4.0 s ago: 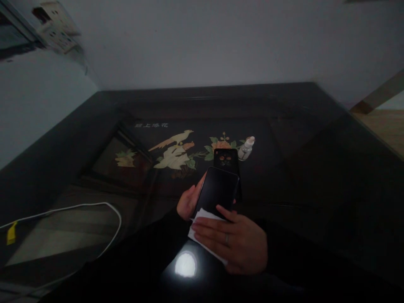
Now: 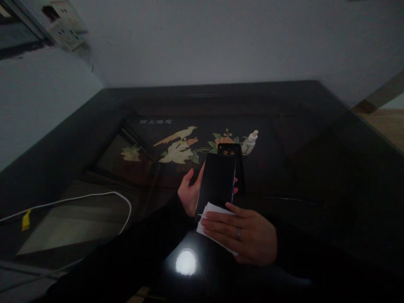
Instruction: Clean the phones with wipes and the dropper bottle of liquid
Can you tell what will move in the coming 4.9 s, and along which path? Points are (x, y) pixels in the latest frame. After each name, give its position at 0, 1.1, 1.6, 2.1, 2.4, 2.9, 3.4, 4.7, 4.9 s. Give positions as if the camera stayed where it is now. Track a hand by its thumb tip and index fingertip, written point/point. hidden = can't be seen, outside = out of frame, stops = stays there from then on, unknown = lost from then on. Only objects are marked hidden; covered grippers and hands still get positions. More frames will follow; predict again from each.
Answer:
black smartphone: (217, 187) (217, 199) (218, 201) (217, 202) (221, 216) (220, 213) (219, 208) hidden hidden
white wipe: (217, 226) (237, 200) (234, 203) (248, 187) (238, 180) (239, 182) (238, 181) (227, 189) (230, 184)
left hand: (194, 168)/(214, 165) (204, 176)/(216, 166) (206, 180)/(218, 168) (207, 183)/(221, 173) (215, 194)/(226, 175) (214, 191)/(225, 173) (209, 182)/(220, 173) unknown
right hand: (229, 261)/(207, 232) (242, 231)/(222, 209) (241, 226)/(224, 202) (254, 206)/(238, 187) (249, 196)/(229, 177) (244, 199)/(228, 178) (235, 212)/(223, 187) (233, 211)/(217, 188) (236, 203)/(220, 182)

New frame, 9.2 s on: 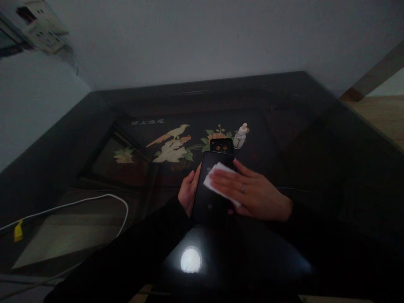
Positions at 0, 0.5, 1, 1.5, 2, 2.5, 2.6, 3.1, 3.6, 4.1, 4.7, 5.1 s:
black smartphone: (213, 187) (203, 178) (202, 183) (203, 189) (203, 188) (204, 188) (205, 188) (205, 187) (209, 189) stops
white wipe: (222, 183) (248, 203) (257, 180) (255, 180) (237, 176) (217, 206) (217, 228) (249, 198) (229, 187) (228, 191) stops
left hand: (199, 169)/(215, 162) (189, 164)/(209, 158) (192, 171)/(210, 164) (194, 176)/(210, 174) (195, 175)/(210, 171) unknown
right hand: (228, 209)/(209, 190) (257, 208)/(231, 198) (265, 183)/(248, 170) (266, 175)/(252, 173) (243, 189)/(227, 171) (224, 222)/(205, 215) (223, 244)/(205, 242) (254, 196)/(237, 193) (233, 195)/(221, 190) (229, 196)/(220, 194) (228, 198)/(222, 200) (228, 198)/(222, 198)

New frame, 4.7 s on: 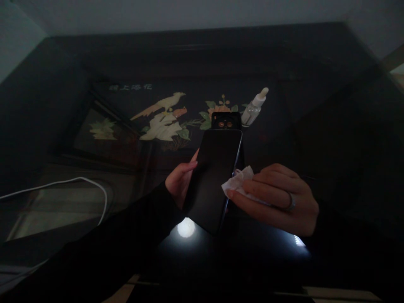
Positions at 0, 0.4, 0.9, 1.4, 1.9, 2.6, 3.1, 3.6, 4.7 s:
white wipe: (241, 185) (242, 184) (234, 202) (245, 192) (241, 187) (242, 186) (240, 192) (243, 230) (239, 195)
right hand: (241, 194)/(232, 196) (240, 192)/(232, 193) (244, 205)/(232, 207) (247, 192)/(234, 195) (245, 198)/(231, 194) (244, 194)/(232, 194) (241, 201)/(231, 201) (251, 229)/(237, 239) (241, 211)/(230, 210)

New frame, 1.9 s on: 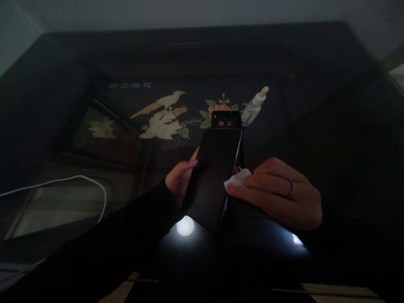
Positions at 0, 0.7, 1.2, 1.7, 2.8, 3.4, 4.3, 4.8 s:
white wipe: (241, 183) (242, 182) (241, 188) (243, 224) (239, 191) (246, 187) (236, 197) (238, 224)
right hand: (245, 194)/(231, 190) (244, 190)/(232, 190) (241, 197)/(231, 197) (251, 223)/(238, 233) (241, 206)/(230, 205) (248, 190)/(236, 190) (241, 210)/(230, 207) (247, 229)/(232, 233)

